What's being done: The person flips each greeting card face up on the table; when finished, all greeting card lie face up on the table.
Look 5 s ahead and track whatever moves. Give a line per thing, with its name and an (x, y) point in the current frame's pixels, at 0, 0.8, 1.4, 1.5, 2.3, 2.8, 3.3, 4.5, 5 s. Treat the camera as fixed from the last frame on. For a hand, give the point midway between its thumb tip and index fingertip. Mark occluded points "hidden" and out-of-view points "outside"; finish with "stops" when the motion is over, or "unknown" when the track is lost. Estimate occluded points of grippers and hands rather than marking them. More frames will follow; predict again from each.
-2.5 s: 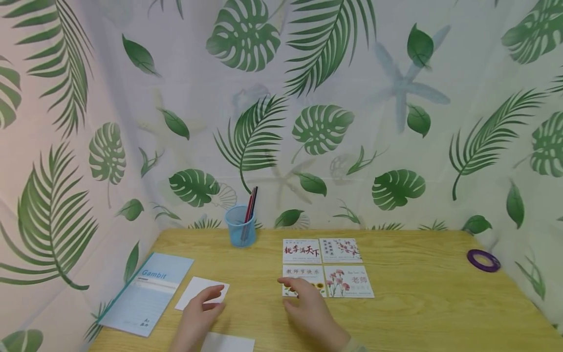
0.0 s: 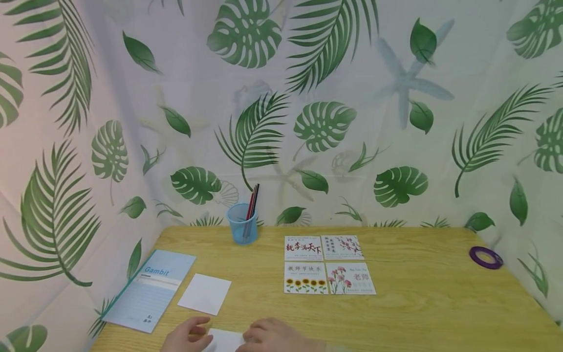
white greeting card with red calligraphy: (227, 342) (227, 342) (227, 342) (227, 342) (227, 342) (227, 344) (227, 344) (230, 336) (238, 333)
right hand: (254, 346) (259, 349) (258, 351) (257, 350) outside (263, 348) (260, 348) (264, 326) (265, 318)

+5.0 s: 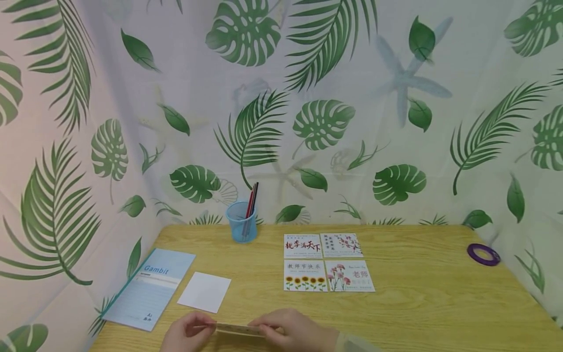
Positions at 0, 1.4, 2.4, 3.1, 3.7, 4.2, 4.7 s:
white greeting card with red calligraphy: (238, 330) (247, 316) (262, 306) (281, 299) (301, 303) (316, 302) (332, 308)
left hand: (229, 314) (237, 297) (248, 289) (267, 286) (285, 292) (299, 292) (311, 298)
right hand: (265, 316) (276, 295) (290, 281) (310, 277) (328, 280) (343, 279) (358, 283)

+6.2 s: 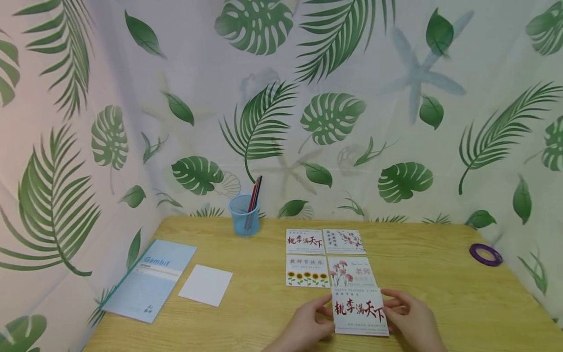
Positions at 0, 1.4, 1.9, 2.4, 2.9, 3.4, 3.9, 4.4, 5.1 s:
left hand: (338, 301) (342, 302) (343, 303) (344, 302) (339, 296) (318, 283) (300, 273) (275, 269) (247, 268)
right hand: (383, 290) (384, 294) (385, 294) (384, 293) (383, 291) (374, 282) (354, 273) (335, 269) (310, 267)

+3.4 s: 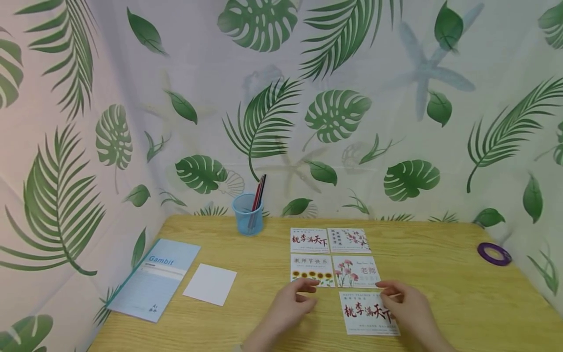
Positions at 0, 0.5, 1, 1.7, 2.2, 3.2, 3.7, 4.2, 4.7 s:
left hand: (324, 283) (305, 273) (279, 269) (252, 267) (235, 268) (217, 274) (213, 276) stops
right hand: (380, 281) (360, 273) (340, 268) (315, 266) (298, 268) (260, 273) (254, 274) (243, 283) (238, 287)

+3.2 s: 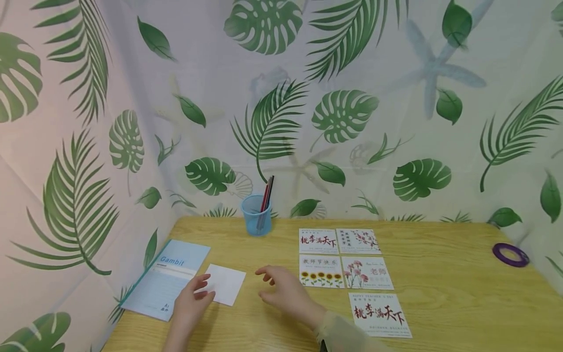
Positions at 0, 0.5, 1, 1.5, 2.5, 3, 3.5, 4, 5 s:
left hand: (226, 275) (222, 276) (219, 277) (220, 276) (219, 277) (218, 277) (218, 277) (214, 281) (220, 280)
right hand: (269, 274) (263, 274) (252, 283) (247, 288) (243, 288) (242, 291) (243, 290) (244, 289) (247, 287)

